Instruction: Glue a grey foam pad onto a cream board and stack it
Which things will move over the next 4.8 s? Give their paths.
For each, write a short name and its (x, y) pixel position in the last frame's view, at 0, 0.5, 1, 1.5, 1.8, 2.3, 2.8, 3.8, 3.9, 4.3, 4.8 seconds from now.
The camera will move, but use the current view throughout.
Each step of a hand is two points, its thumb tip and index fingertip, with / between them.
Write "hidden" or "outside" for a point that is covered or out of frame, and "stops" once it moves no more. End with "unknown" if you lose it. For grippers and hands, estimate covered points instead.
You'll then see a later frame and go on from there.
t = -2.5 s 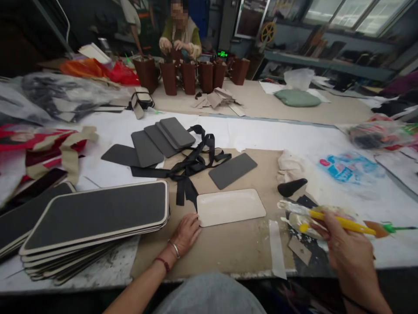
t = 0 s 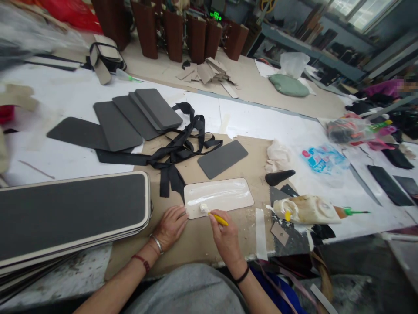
yellow-handled glue brush: (215, 216) (233, 204) (253, 201) (234, 210) (263, 206) (259, 194) (242, 191) (219, 208) (241, 205) (248, 208) (258, 190)
right hand: (213, 215)/(210, 212) (228, 203)/(227, 201) (250, 200)/(249, 199) (233, 210)/(231, 208) (261, 206)/(260, 204) (256, 195)/(254, 192) (241, 191)/(239, 188) (221, 207)/(219, 204) (239, 206)/(238, 204) (249, 208)/(247, 206) (258, 189)/(256, 189)

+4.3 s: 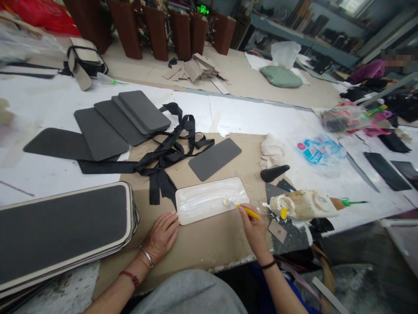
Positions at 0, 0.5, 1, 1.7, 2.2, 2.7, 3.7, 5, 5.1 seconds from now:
yellow-handled glue brush: (243, 208) (253, 189) (219, 163) (206, 171) (210, 166) (218, 161) (251, 143) (259, 202) (259, 206)
grey foam pad: (215, 159) (215, 159) (215, 159) (216, 156) (217, 157) (219, 153) (224, 154) (212, 220) (213, 211)
left hand: (175, 229)/(180, 223) (174, 229)/(181, 222) (180, 223)/(183, 217) (178, 226)/(183, 219) (182, 222)/(187, 215) (208, 163)/(206, 165) (204, 160)/(200, 161) (183, 225)/(178, 230) (184, 216)/(177, 223)
right hand: (243, 209)/(242, 207) (252, 188)/(251, 188) (217, 166)/(219, 167) (204, 177)/(207, 172) (212, 170)/(212, 171) (212, 166)/(213, 169) (243, 144)/(245, 147) unknown

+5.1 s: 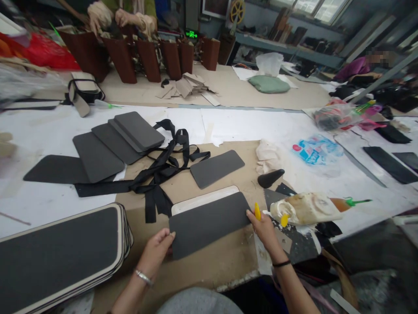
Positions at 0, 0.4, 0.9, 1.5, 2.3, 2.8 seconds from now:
yellow-handled glue brush: (258, 214) (247, 204) (247, 202) (247, 201) (248, 199) (250, 197)
grey foam pad: (210, 224) (209, 213) stops
left hand: (178, 232)/(172, 241) (177, 220)/(174, 228) (177, 220)/(174, 228) (177, 220)/(175, 228) (176, 219)/(170, 217) (177, 218)/(171, 221)
right hand: (248, 210)/(250, 218) (241, 205)/(246, 208) (241, 203)/(246, 207) (241, 203)/(246, 206) stops

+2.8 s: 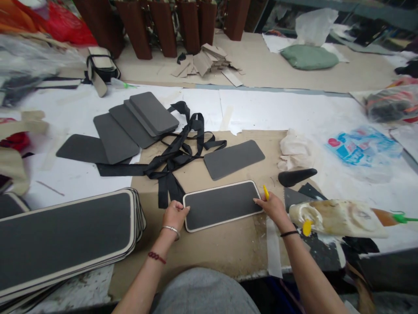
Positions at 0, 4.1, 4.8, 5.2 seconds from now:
yellow-handled glue brush: (267, 194) (181, 215) (153, 233) (153, 227)
grey foam pad: (222, 206) (57, 303) stops
left hand: (187, 206)/(181, 209) outside outside outside
right hand: (255, 198)/(263, 201) (159, 217)/(175, 207) (127, 223)/(158, 212) (128, 223)/(158, 212)

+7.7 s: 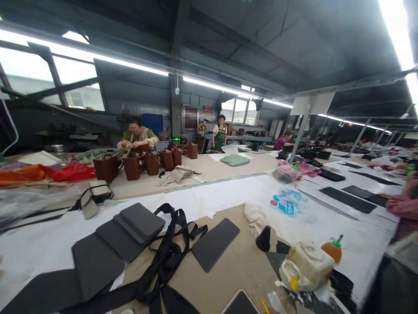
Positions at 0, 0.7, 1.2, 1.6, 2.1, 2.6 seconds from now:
cream board: (240, 305) outside outside outside outside outside
grey foam pad: (240, 306) outside outside outside outside outside

